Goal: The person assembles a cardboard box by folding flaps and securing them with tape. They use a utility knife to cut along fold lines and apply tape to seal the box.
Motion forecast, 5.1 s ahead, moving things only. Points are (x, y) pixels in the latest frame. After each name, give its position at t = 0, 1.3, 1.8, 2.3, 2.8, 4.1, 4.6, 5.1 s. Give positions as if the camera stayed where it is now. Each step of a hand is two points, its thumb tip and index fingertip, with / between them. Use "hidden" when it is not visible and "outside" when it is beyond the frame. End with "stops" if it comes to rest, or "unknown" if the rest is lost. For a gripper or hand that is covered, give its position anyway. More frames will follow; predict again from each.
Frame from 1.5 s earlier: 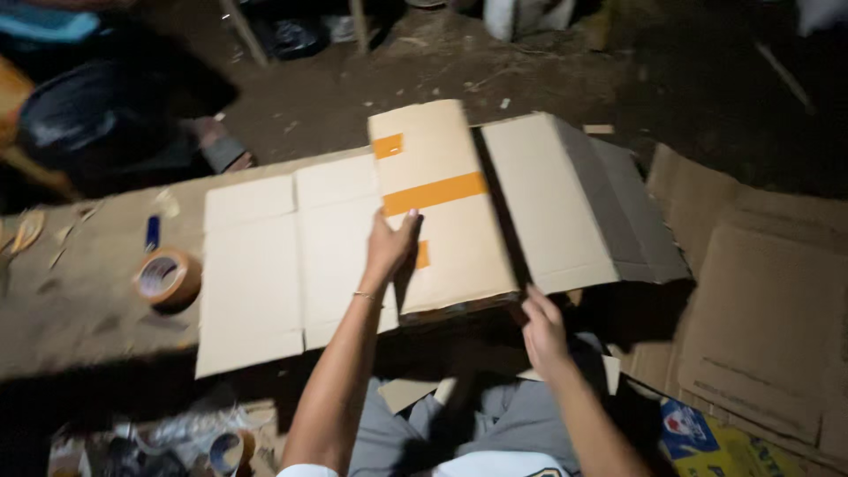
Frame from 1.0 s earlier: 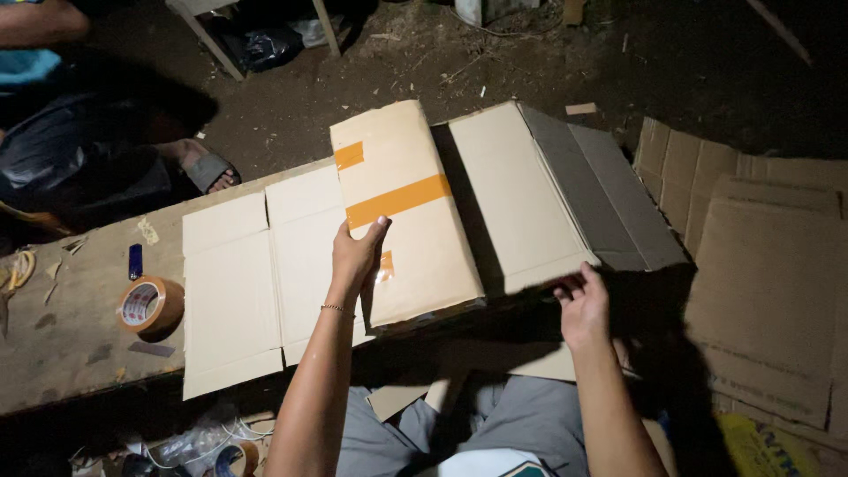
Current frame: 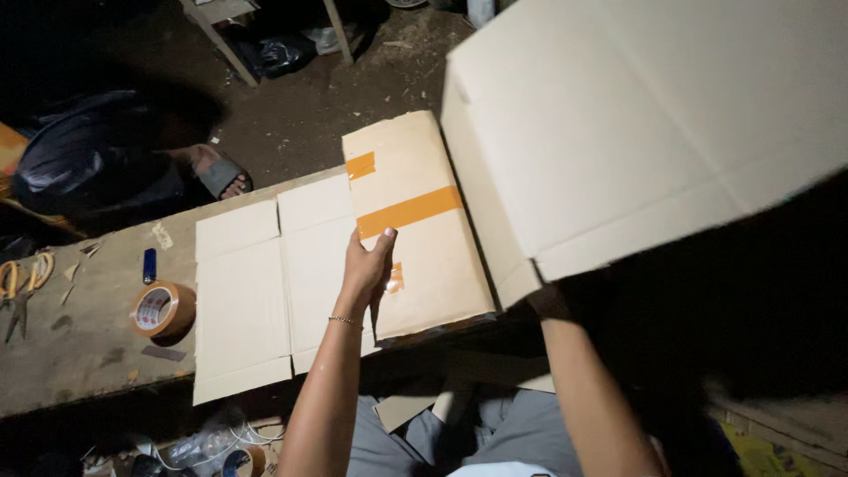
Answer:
flattened Indomie cardboard box: (497, 219) (358, 256) (338, 254) (329, 238) (429, 194) (440, 210) (439, 208) (480, 199)
left hand: (390, 230)/(381, 223) (261, 352)/(264, 346) (257, 329)/(257, 311) (234, 321)/(270, 277) (350, 240)/(377, 218) (355, 230)/(385, 216) (352, 236)/(380, 224) (341, 313)/(312, 280)
right hand: (538, 231)/(523, 216) (484, 184)/(473, 179) (482, 188)/(470, 185) (473, 193)/(461, 190) (479, 219)/(467, 217) (463, 195)/(451, 196) (465, 194)/(452, 196) (520, 254)/(509, 254)

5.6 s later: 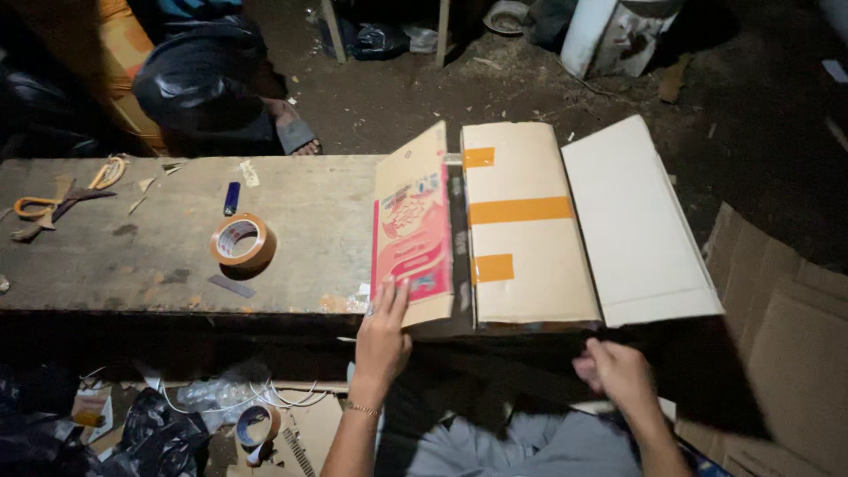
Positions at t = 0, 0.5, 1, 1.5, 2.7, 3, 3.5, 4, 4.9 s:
flattened Indomie cardboard box: (431, 232) (429, 243) (428, 243) (504, 238) (497, 235) (500, 235) (481, 213) (541, 213) (540, 209)
cardboard package with orange tape: (525, 223) (523, 222) (507, 223) (407, 230) (405, 230) (410, 228) (453, 306) (487, 319) (489, 320)
left hand: (397, 329)/(402, 278) (276, 346)/(321, 294) (317, 260)/(353, 243) (348, 257)/(363, 245) (359, 252)/(371, 246) (348, 236)/(367, 232) (408, 219)/(398, 206) (487, 213)/(469, 170) (487, 205)/(470, 172)
right hand: (597, 338)/(588, 346) (548, 251)/(565, 229) (531, 257)/(545, 227) (433, 267)/(456, 235) (434, 259)/(449, 232) (443, 257)/(447, 231) (477, 261)/(469, 256) (504, 252)/(503, 237) (501, 279)/(499, 260)

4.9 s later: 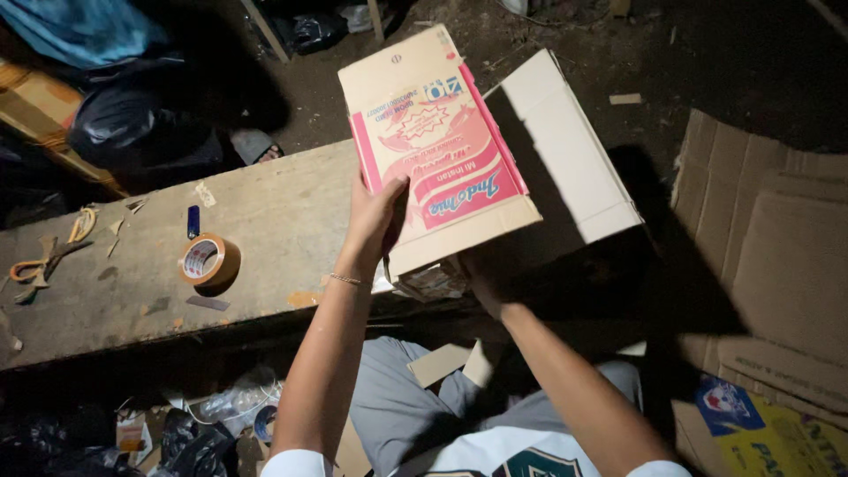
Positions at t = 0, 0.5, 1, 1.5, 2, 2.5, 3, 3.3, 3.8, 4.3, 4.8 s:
flattened Indomie cardboard box: (464, 159) (455, 154) (466, 159) (481, 180) (477, 146) (482, 176) (465, 185) (464, 181) (468, 173) (489, 172) (489, 172)
cardboard package with orange tape: (433, 280) (438, 280) (434, 274) (431, 269) (428, 263) (425, 281) (422, 301) (430, 298) stops
left hand: (407, 168)/(388, 140) (357, 183)/(380, 160) (376, 131)/(352, 102) (400, 224)/(435, 218) (385, 177)/(409, 166) (397, 217)/(425, 209) (377, 215)/(378, 191) (396, 215)/(380, 177) (435, 218)/(429, 181) (445, 222)/(440, 176) (459, 216)/(451, 174)
right hand: (448, 238)/(447, 219) (443, 207)/(448, 196) (458, 186)/(463, 177) (463, 243)/(467, 231) (442, 227)/(449, 217) (452, 250)/(458, 236) (443, 279)/(449, 263) (429, 314)/(435, 289) (610, 298)/(578, 279) (751, 194)/(749, 187) (645, 272)/(660, 258)

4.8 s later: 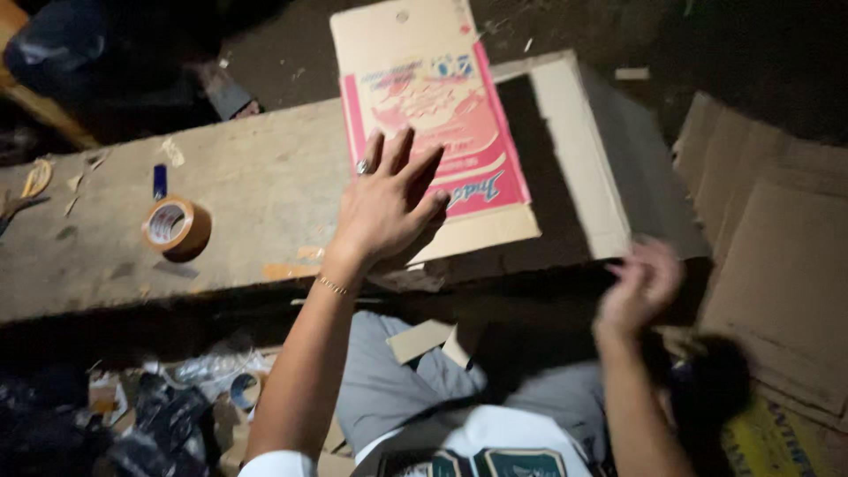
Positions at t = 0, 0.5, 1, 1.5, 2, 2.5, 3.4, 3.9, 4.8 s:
flattened Indomie cardboard box: (477, 146) (464, 143) (464, 142) (468, 153) (453, 146) (454, 142) (457, 139) (462, 158) (471, 211)
left hand: (442, 193)/(436, 146) (397, 193)/(334, 126) (330, 93)/(370, 75) (325, 78)/(365, 67) (336, 189)/(365, 161) (328, 212)/(368, 173) (450, 272)/(387, 238) (432, 258)/(378, 241) (438, 266)/(367, 247)
right hand: (637, 260)/(653, 246) (440, 175)/(445, 158) (445, 149)/(450, 135) (460, 146)/(462, 134) (459, 176)/(461, 164) (446, 216)/(444, 206) (435, 291)/(431, 267) (437, 382)/(417, 367) outside/(441, 466)

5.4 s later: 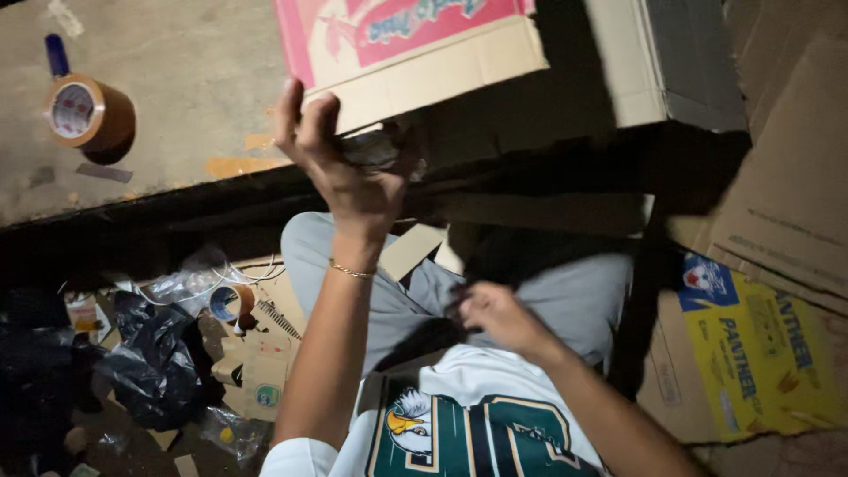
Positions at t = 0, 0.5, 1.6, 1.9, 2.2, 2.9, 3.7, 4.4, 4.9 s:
flattened Indomie cardboard box: (457, 46) outside outside outside outside outside outside outside outside
thin gray cutter blade: (103, 172) (103, 172) (103, 172) (103, 172) (103, 172) (166, 178) (483, 136) (454, 122) (442, 162)
left hand: (407, 122)/(326, 94) (410, 150)/(356, 87) (447, 131)/(361, 84) (428, 167)/(362, 100) (433, 165)/(366, 97) (383, 172)/(363, 97) (425, 155)/(351, 86) (385, 138)/(350, 83) (380, 143)/(351, 85)
right hand: (461, 306)/(459, 308) (515, 196)/(512, 191) (144, 183)/(137, 168) (148, 181)/(104, 154) (136, 206)/(77, 150) (212, 226)/(204, 214) (499, 168)/(483, 143) (462, 148)/(457, 133) (438, 170)/(447, 150)

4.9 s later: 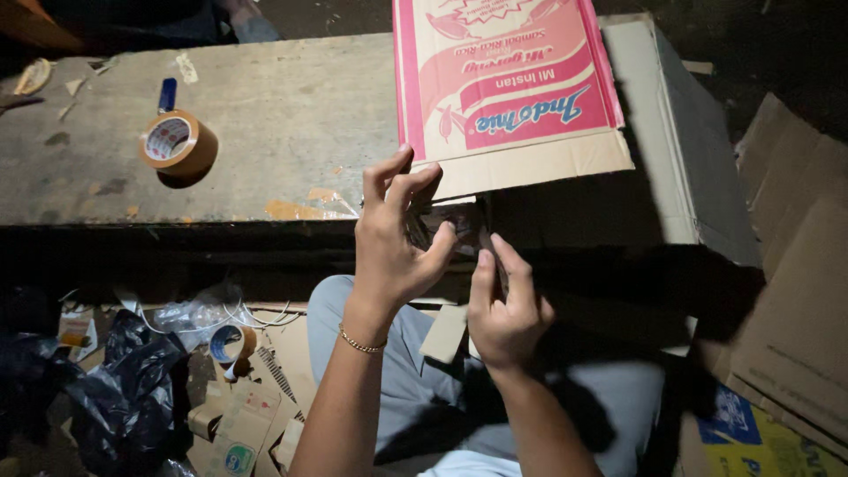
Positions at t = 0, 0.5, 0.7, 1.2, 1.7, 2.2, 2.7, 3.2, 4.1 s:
thin gray cutter blade: (492, 249) (507, 233) (507, 230) (505, 221) (512, 233) (491, 228) (503, 230) (495, 221) (494, 223)
left hand: (443, 222)/(432, 170) (441, 223)/(435, 172) (437, 225)/(435, 172) (438, 223)/(436, 172) (438, 223)/(434, 173) (436, 225)/(433, 172) (435, 225)/(432, 172) (448, 236)/(447, 171) (467, 218)/(513, 156)
right hand: (487, 255)/(499, 239) (505, 248)/(518, 236) (505, 247)/(516, 236) (506, 242)/(515, 231) (509, 252)/(517, 231) (526, 285)/(499, 227) (517, 240)/(499, 242) (507, 231)/(499, 269) (512, 236)/(501, 269)

